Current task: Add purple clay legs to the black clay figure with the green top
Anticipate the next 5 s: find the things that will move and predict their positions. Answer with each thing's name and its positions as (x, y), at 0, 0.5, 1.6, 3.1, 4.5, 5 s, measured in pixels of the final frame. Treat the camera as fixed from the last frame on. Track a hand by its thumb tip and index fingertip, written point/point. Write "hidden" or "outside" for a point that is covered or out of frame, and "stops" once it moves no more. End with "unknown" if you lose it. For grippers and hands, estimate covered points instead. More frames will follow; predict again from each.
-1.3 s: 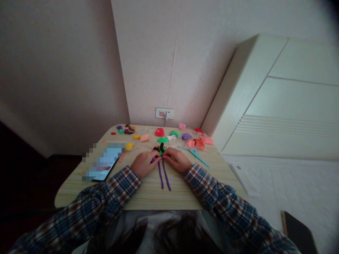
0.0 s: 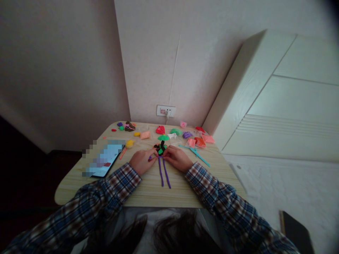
long purple clay strip: (166, 174) (166, 174) (166, 174) (166, 174) (170, 169) (173, 167)
left hand: (156, 158)/(157, 157) (157, 159)/(157, 158) (150, 159)/(149, 159) (155, 159)/(155, 159) stops
right hand: (164, 158)/(164, 157) (165, 158)/(164, 157) (164, 161)/(160, 161) (160, 162)/(158, 160) (168, 157)/(170, 161) (170, 155)/(171, 159)

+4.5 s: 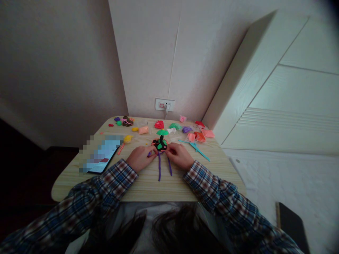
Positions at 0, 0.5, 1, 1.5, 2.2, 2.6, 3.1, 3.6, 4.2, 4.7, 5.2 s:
long purple clay strip: (169, 164) (173, 162) (174, 161) (173, 164) (162, 161) (162, 163) (175, 162) (170, 166) (173, 168) (174, 170) (176, 170)
small purple clay piece: (150, 154) (150, 154) (149, 154) (150, 154) (149, 155) (151, 156) (151, 156) (151, 158) (156, 156) (154, 154) (150, 150)
left hand: (156, 155)/(157, 155) (155, 154)/(156, 154) (155, 154)/(157, 154) (156, 155)/(157, 154) (155, 154)/(158, 154) (157, 156)/(160, 153) (158, 157)/(161, 154) (160, 158)/(159, 161) (163, 157)/(155, 162) (160, 155)/(155, 160) (159, 149)/(155, 157)
right hand: (167, 152)/(169, 156) (169, 150)/(171, 154) (170, 149)/(171, 154) (167, 150)/(167, 156) (165, 153)/(161, 152) (164, 148)/(168, 156) (166, 153)/(169, 161) (164, 151)/(171, 159) (163, 153)/(164, 155) stops

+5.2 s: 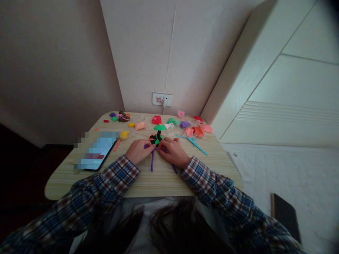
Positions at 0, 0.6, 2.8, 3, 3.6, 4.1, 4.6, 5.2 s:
long purple clay strip: (173, 166) (170, 161) (174, 162) (174, 162) (169, 160) (168, 161) (161, 164) (160, 163)
left hand: (156, 145)/(152, 152) (157, 149)/(153, 155) (156, 148)/(155, 153) (158, 149)/(157, 153) (156, 151)/(156, 156) stops

